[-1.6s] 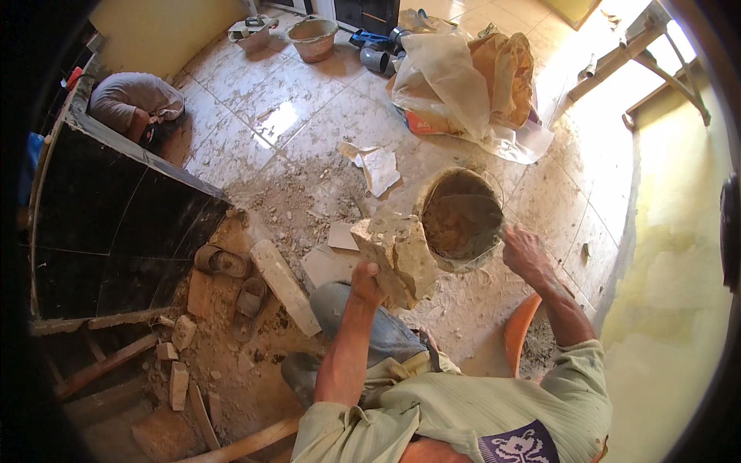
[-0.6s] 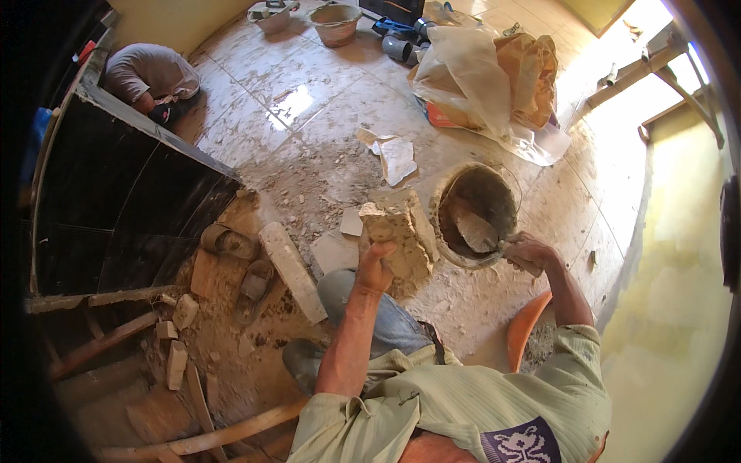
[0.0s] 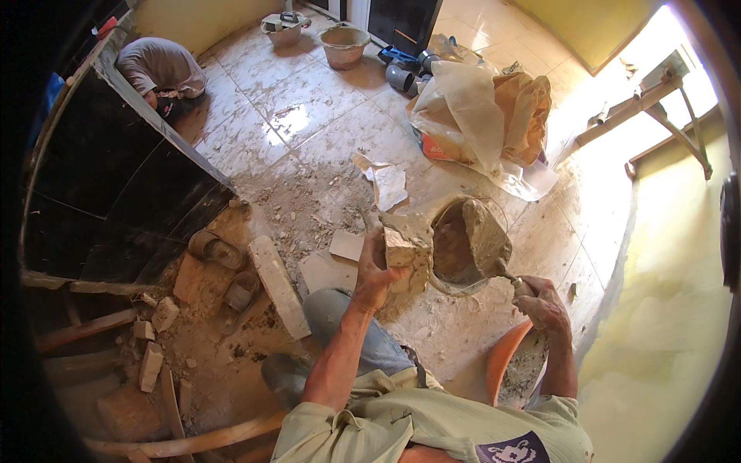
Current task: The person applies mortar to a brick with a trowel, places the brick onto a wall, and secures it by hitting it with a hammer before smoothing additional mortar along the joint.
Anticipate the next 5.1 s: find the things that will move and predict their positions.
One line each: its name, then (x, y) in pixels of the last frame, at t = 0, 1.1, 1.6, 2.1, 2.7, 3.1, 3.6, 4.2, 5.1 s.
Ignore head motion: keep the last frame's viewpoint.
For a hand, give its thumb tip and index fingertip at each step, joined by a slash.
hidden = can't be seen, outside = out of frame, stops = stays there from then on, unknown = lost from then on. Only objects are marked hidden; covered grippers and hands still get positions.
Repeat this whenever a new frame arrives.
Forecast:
pale concrete brick: (405, 245) (424, 237) (418, 246) (377, 231) (350, 230) (387, 208) (440, 223) (249, 257) hidden
mortar trowel: (492, 249) (497, 247) (469, 221) (490, 239) (421, 271) (456, 277) (480, 257) (462, 243) hidden
left hand: (407, 269)/(394, 224) (437, 256)/(407, 216) (426, 266)/(402, 214) (373, 253)/(357, 217) (338, 246)/(344, 225) (368, 228)/(375, 203) (446, 251)/(417, 193) (267, 289)/(207, 247) unknown
right hand: (519, 301)/(515, 287) (529, 299)/(532, 283) (523, 258)/(525, 238) (512, 296)/(517, 279) (467, 322)/(463, 317) (488, 327)/(482, 327) (488, 301)/(493, 295) (459, 245)/(460, 232) (463, 290)/(460, 267)

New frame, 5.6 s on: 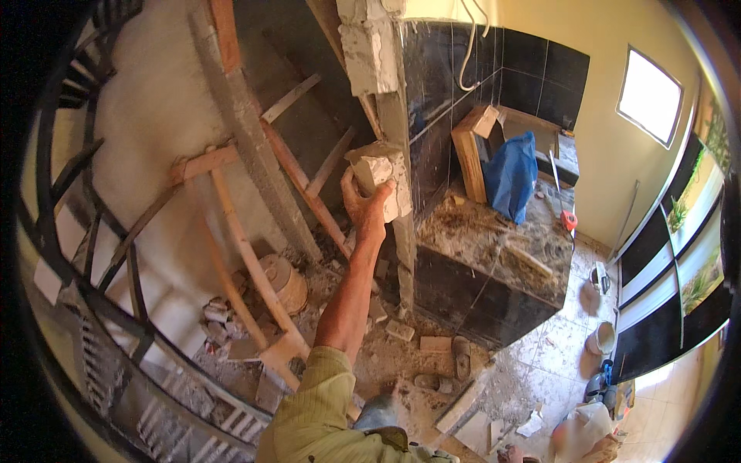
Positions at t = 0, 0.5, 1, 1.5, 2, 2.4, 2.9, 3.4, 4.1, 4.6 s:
pale concrete brick: (380, 179) (380, 134) (378, 127) (377, 128) (378, 128) (375, 127) (375, 129) (379, 125) (380, 115) (378, 123)
left hand: (388, 183)/(358, 166) (388, 134)/(362, 125) (380, 126)/(354, 114) (383, 124)/(349, 116) (386, 123)/(351, 115) (381, 122)/(343, 118) (382, 124)/(344, 123) (393, 127)/(351, 120) (399, 121)/(358, 114) (378, 146)/(347, 126)
right hand: (501, 443)/(508, 440) (482, 409)/(489, 408) (468, 399)/(473, 400) (463, 387)/(469, 385) (461, 383)/(467, 379) (459, 384)/(466, 386) (454, 370)/(455, 367) (461, 228)/(467, 218) (379, 119)/(422, 84) (380, 117)/(424, 79)

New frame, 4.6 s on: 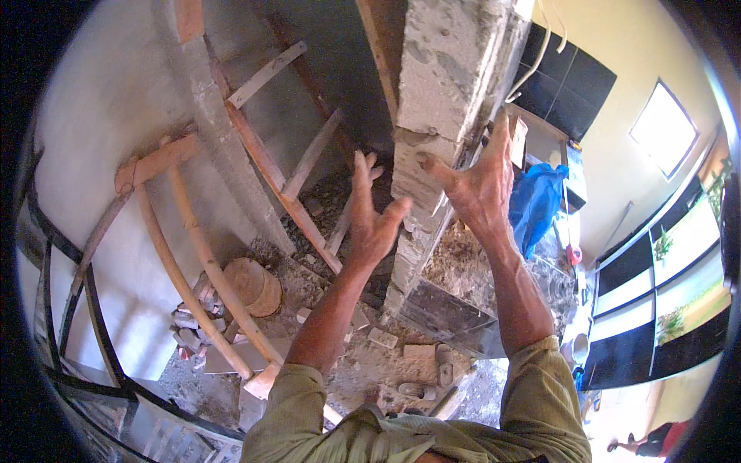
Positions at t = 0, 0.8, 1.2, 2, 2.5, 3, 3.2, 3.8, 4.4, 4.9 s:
pale concrete brick: (424, 169) (415, 170) (414, 166) (396, 153) (394, 160) (411, 169) (416, 171) (414, 171) (417, 171) (420, 169)
wooden-handled claw hammer: (533, 297) (533, 297) (533, 297) (533, 297) (533, 297) (525, 311) (535, 313) (447, 285) (441, 236) (433, 249)
left hand: (419, 204)/(364, 155) (421, 203)/(390, 168) (424, 205)/(388, 165) (405, 197)/(361, 162) (401, 199)/(362, 168) (415, 204)/(381, 169) (421, 207)/(392, 169) (414, 205)/(395, 173) (407, 203)/(400, 192) (416, 207)/(399, 176)
right hand: (431, 162)/(507, 112) (451, 226)/(503, 197) (437, 236)/(463, 206) (445, 270)/(462, 239) (528, 307)/(534, 296) (523, 326)/(530, 328) (525, 329)/(529, 332) (451, 306)/(478, 276) (463, 267)/(463, 223) (460, 272)/(460, 232)

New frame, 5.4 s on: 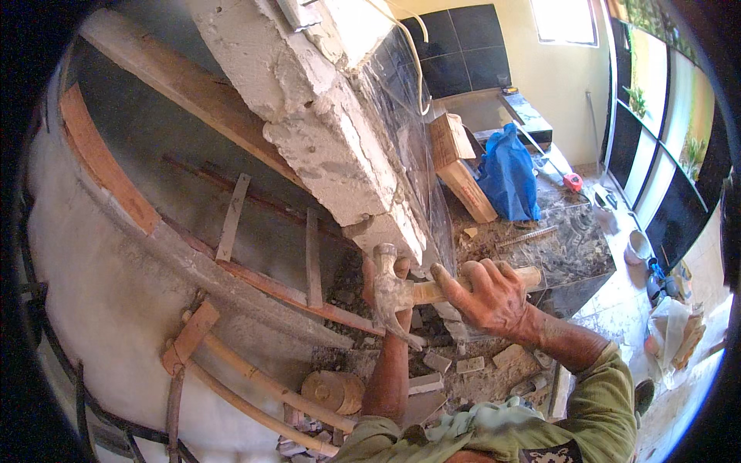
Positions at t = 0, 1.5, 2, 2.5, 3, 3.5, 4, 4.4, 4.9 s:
pale concrete brick: (387, 233) (367, 244) (379, 247) (387, 244) (393, 237) (401, 230) (404, 226) (400, 228) (409, 228)
wooden-handled claw hammer: (428, 292) (570, 259) (569, 262) (503, 280) (437, 294) (429, 284) (431, 276) (418, 290) (409, 296)
left hand: (404, 263)/(377, 252) (390, 268)/(350, 257) (392, 271)/(356, 261) (408, 264)/(374, 249) (410, 261)/(387, 247) (414, 261)/(389, 246) (413, 258)/(389, 244) (414, 259)/(382, 243) (412, 262)/(389, 251)
right hand: (460, 295)/(436, 266) (564, 261)/(565, 265) (566, 263)/(566, 263) (517, 286)/(513, 261) (473, 292)/(449, 267) (463, 282)/(439, 254) (469, 282)/(440, 253) (462, 277)/(430, 250) (451, 275)/(419, 245)

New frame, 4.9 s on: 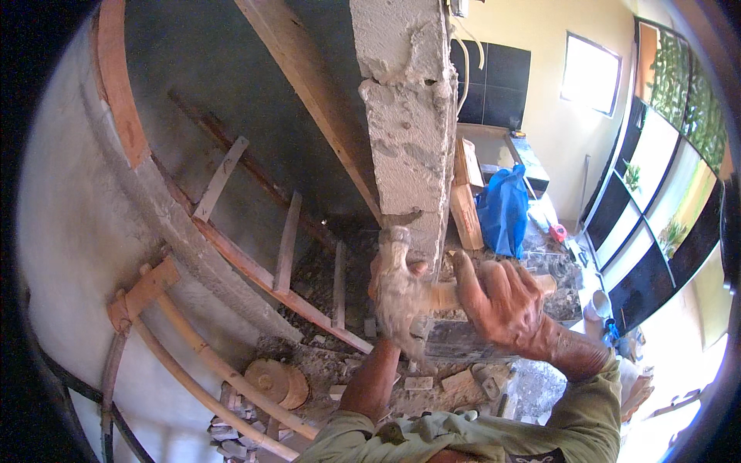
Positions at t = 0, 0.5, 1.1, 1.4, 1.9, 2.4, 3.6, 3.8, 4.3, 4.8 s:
wooden-handled claw hammer: (440, 296) (441, 265) (479, 317) (487, 343) (501, 344) (510, 359) (549, 313) (544, 311) (549, 302) (553, 312)
left hand: (412, 269)/(390, 252) (408, 269)/(395, 257) (413, 262)/(394, 247) (414, 266)/(382, 244) (408, 262)/(375, 244) (408, 265)/(374, 246) (426, 389)/(398, 382) (458, 366)/(431, 357) (443, 404)/(419, 396) (426, 406)/(413, 400)
right hand: (475, 285)/(462, 250) (475, 278)/(461, 239) (476, 333)/(486, 295) (485, 367)/(495, 340) (494, 369)/(504, 347) (501, 379)/(508, 369) (537, 318)/(537, 321) (533, 316)/(533, 320) (550, 318)/(555, 309) outside

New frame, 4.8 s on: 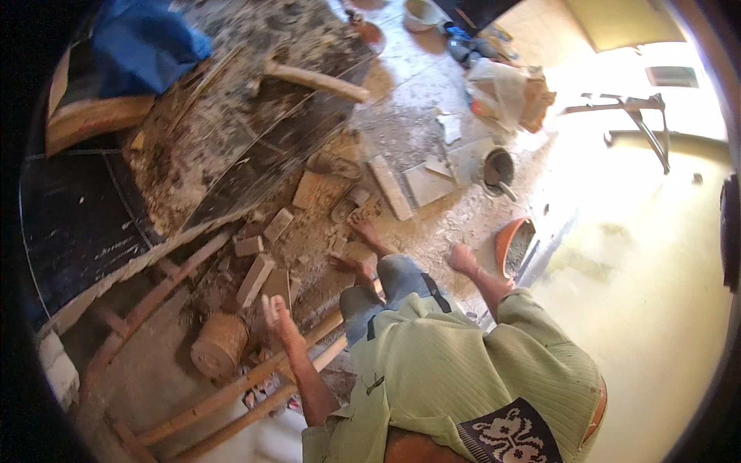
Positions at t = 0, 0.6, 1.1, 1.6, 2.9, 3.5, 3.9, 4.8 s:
left hand: (279, 299)/(269, 296) (289, 340)/(281, 339) (390, 300)/(374, 306) (391, 275)/(372, 279) (451, 351)/(445, 352) (469, 346)/(461, 345) (443, 345)/(433, 345) (352, 354)/(340, 356)
right hand: (445, 253)/(451, 251) (458, 245)/(461, 240) (511, 204)/(512, 200) (497, 207)/(499, 203) (492, 204)/(492, 198) (477, 192)/(476, 183) (440, 160)/(438, 147) (330, 92)/(334, 78)

